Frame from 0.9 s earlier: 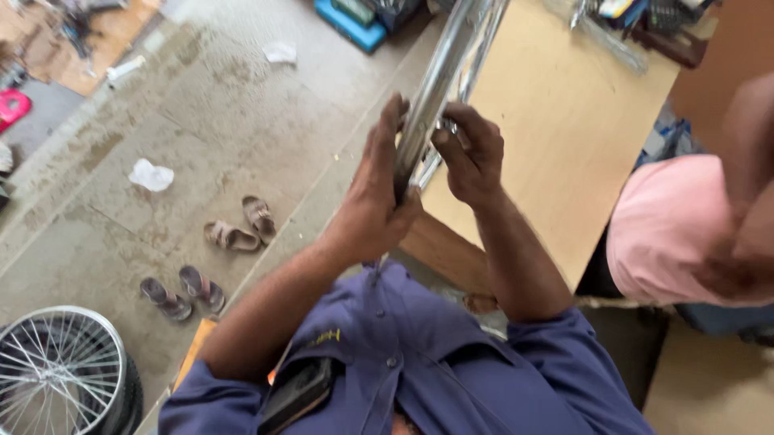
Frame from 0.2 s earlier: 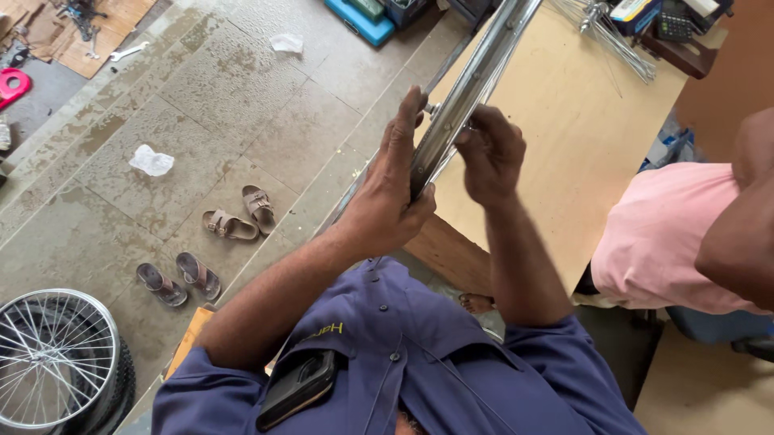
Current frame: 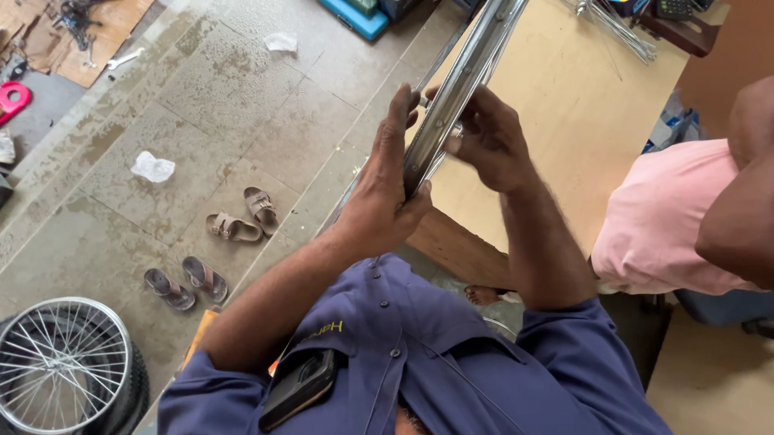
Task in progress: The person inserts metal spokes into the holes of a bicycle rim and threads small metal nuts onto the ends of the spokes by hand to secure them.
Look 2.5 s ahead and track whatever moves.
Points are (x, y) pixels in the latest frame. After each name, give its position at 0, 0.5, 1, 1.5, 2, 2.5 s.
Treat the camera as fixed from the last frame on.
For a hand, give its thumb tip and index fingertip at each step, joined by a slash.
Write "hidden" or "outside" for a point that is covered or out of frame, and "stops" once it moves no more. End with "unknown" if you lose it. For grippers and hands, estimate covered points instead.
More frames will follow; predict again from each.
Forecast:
silver spoked bicycle wheel: (457, 91) (463, 99) (465, 96) (452, 106) (452, 99) (474, 98)
small metal spoke key: (456, 130) (461, 130) (467, 129) (457, 145) (519, 49) hidden
left hand: (417, 186)/(396, 88) (425, 189)/(415, 87) (424, 189)/(418, 92) (419, 189)/(408, 94) (417, 202)/(409, 140) (422, 197)/(405, 100)
right hand: (445, 142)/(440, 90) (424, 106)/(457, 116) (446, 153)/(445, 101) (416, 114)/(448, 116) (522, 81)/(537, 55) (474, 114)/(455, 86)

